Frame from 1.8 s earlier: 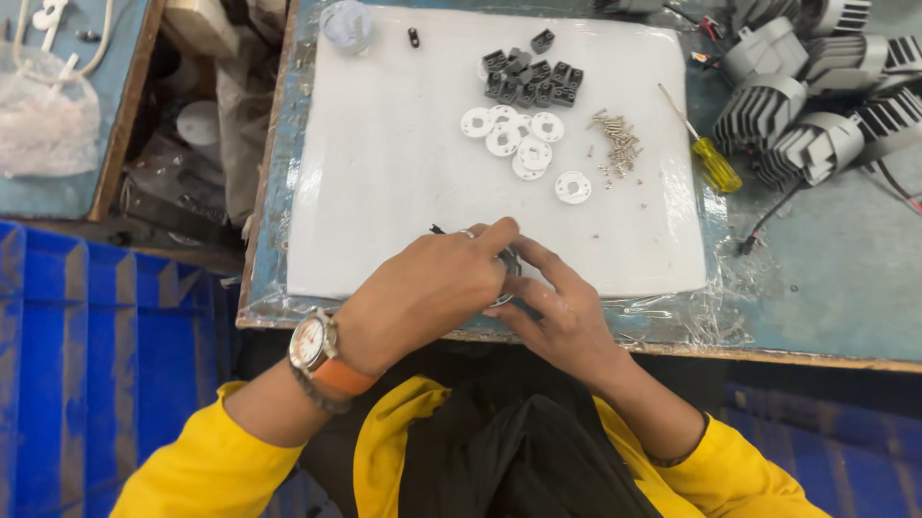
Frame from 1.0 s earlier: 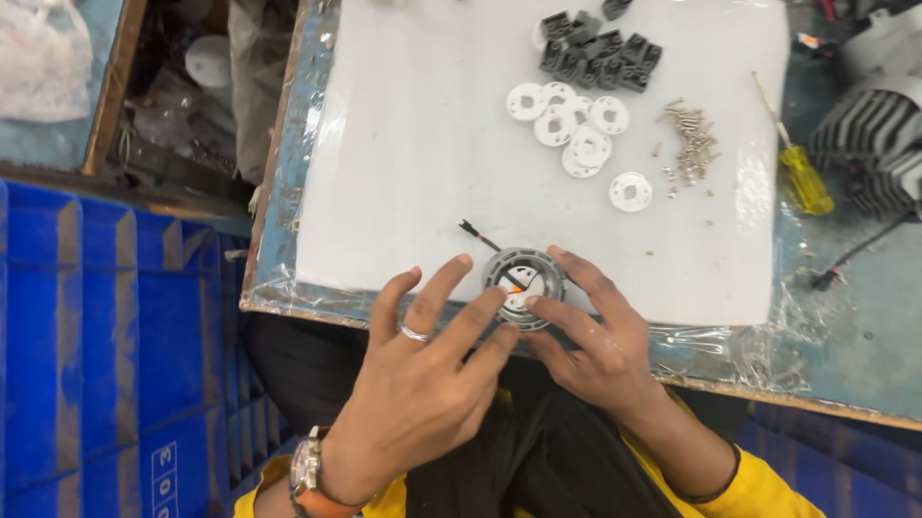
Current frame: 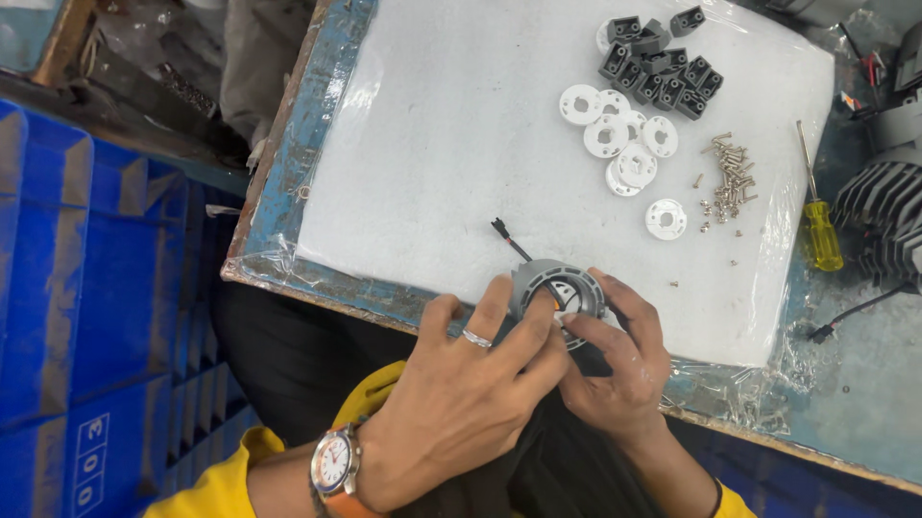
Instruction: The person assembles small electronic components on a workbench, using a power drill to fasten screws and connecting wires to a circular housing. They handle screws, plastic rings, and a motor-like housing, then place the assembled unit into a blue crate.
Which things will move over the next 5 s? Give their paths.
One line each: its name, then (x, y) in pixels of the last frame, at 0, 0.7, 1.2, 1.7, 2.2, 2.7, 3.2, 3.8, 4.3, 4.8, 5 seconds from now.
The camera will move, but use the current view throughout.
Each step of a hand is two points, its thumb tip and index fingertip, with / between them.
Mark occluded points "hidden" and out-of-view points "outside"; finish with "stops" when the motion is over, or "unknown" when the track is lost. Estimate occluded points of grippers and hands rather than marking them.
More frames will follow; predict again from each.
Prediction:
left hand: (532, 377)/(550, 338) (529, 380)/(542, 338) (528, 368)/(533, 342) (529, 364)/(527, 344) (528, 362)/(527, 336) (530, 369)/(534, 353) (536, 378)/(534, 351) (539, 375)/(535, 348) (528, 375)/(520, 352) (526, 378)/(537, 340) (526, 384)/(541, 332)
right hand: (553, 333)/(575, 315) (567, 346)/(566, 311) (565, 344)/(568, 316) (571, 342)/(567, 312) (574, 343)/(564, 312) (565, 370)/(632, 326) (574, 355)/(623, 312) (570, 355)/(614, 314) (556, 348)/(616, 275) (560, 334)/(599, 268) (558, 337)/(595, 271)

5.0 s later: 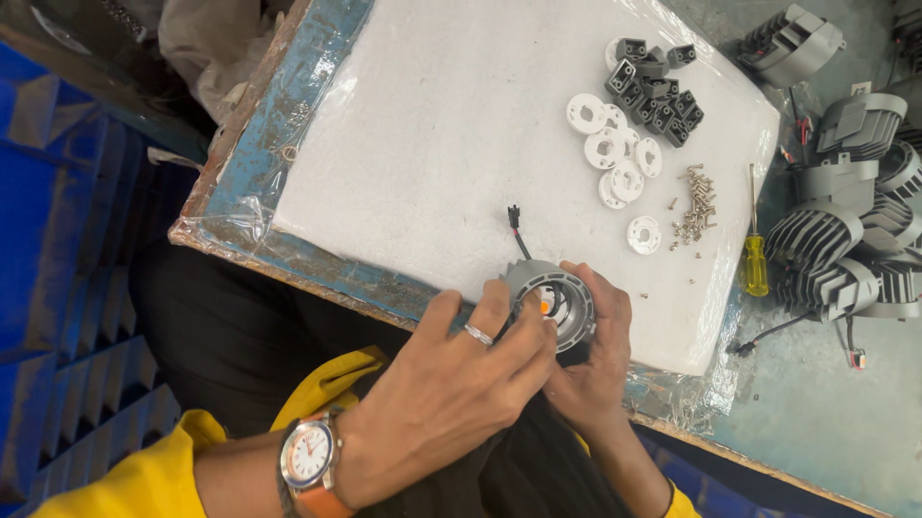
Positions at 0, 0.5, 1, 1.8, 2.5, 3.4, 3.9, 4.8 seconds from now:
left hand: (516, 377)/(534, 325) (517, 375)/(536, 325) (528, 372)/(546, 324) (516, 354)/(515, 326) (515, 355)/(525, 324) (518, 354)/(530, 320) (514, 346)/(511, 327) (514, 347)/(513, 337)

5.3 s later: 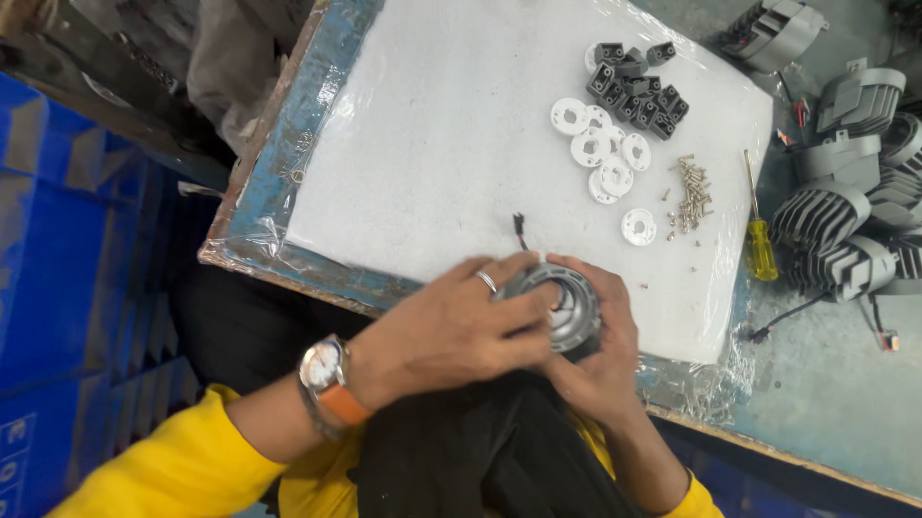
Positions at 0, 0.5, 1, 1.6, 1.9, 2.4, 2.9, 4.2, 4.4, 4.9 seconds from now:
right hand: (521, 337)/(567, 261) (530, 341)/(571, 268) (531, 352)/(569, 270) (656, 289)/(664, 269) (651, 277)/(654, 265) (650, 274)/(653, 264) (652, 278)/(656, 272) (702, 237)/(702, 229) (689, 233)/(690, 221) (694, 228)/(693, 213)

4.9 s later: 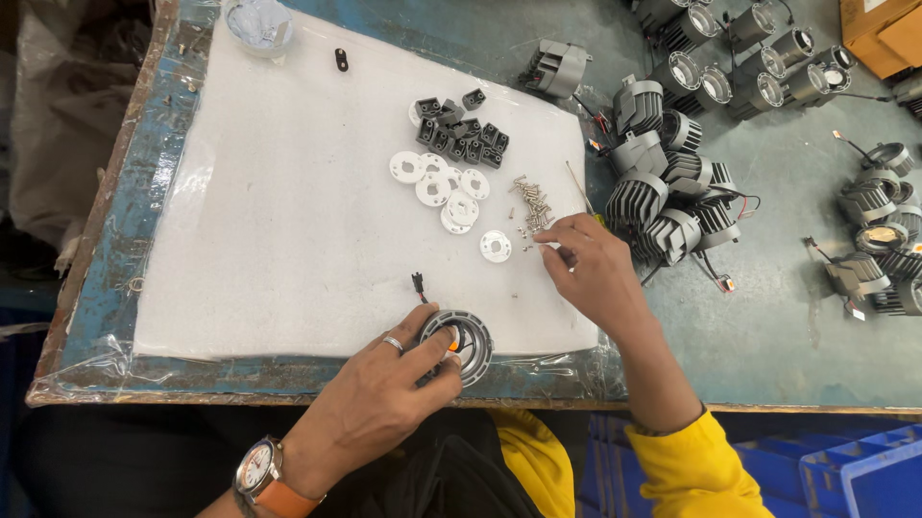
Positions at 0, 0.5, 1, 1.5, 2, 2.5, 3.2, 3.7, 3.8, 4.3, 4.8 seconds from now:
green electric screwdriver: hidden hidden hidden hidden hidden hidden hidden (713, 191) (694, 296) (642, 293) (634, 317)
right hand: (545, 251)/(541, 239) (539, 261)/(539, 250) (539, 252)/(537, 241) (476, 344)/(470, 336) (465, 343)/(464, 333) (465, 341)/(458, 327) (738, 40)/(747, 29) outside/(792, 178) (900, 330)/(751, 266) (881, 353)/(693, 302) (822, 406)/(687, 319)

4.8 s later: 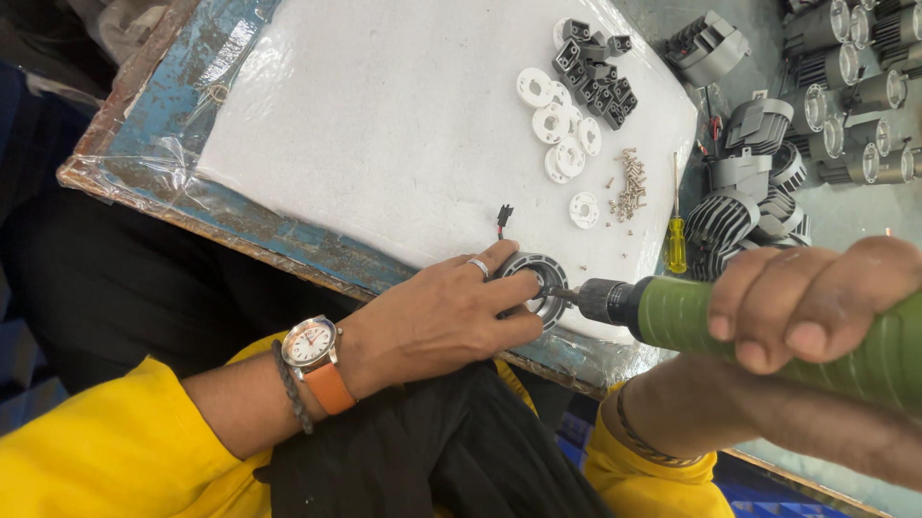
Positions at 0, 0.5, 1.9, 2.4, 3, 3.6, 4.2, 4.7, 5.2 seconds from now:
grey round lamp housing with wire: (532, 291) (532, 289) (531, 293) (533, 290) (533, 286) (533, 297) (553, 284) stops
green electric screwdriver: (756, 325) (739, 335) (736, 325) (736, 322) (732, 328) (828, 340) outside outside hidden
left hand: (504, 326)/(519, 318) (506, 327)/(522, 318) (518, 341)/(525, 327) (522, 337)/(526, 325) (526, 338)/(537, 315) (517, 341)/(526, 326) (585, 332)/(578, 274) (605, 200)/(598, 196) (607, 144)/(582, 146)
right hand: outside/(824, 344) (882, 365)/(797, 361) outside/(777, 347) outside/(786, 347) (845, 363)/(787, 354) (904, 378)/(853, 361) outside outside unknown

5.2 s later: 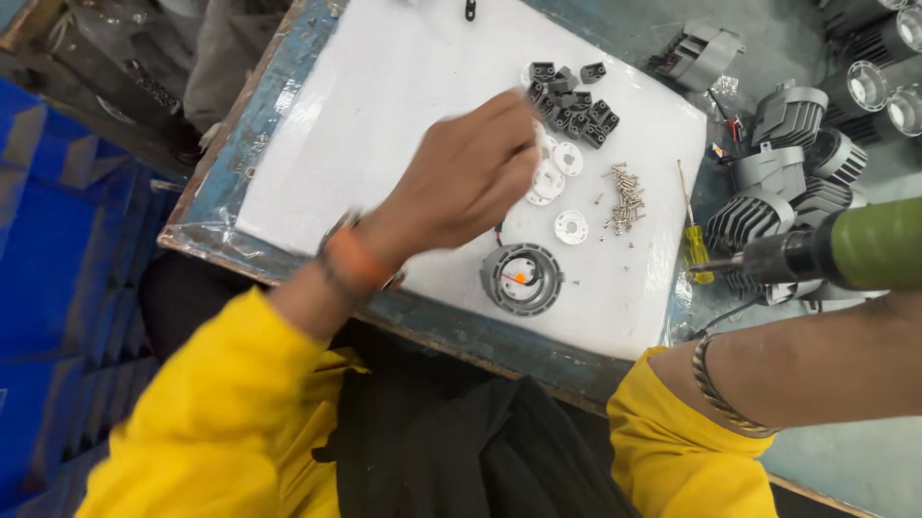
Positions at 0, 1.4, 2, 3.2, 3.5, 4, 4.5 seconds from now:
grey round lamp housing with wire: (521, 279) (501, 283) (511, 274) (518, 286) (522, 295) (536, 301) (557, 349)
green electric screwdriver: hidden (711, 296) (702, 281) (815, 264) (916, 200) hidden hidden
left hand: (536, 157)/(520, 163) (506, 323)/(493, 293) (503, 315)/(502, 273) (515, 315)/(524, 250) (511, 316)/(532, 256) (530, 328)/(543, 252) (541, 369)/(553, 294)

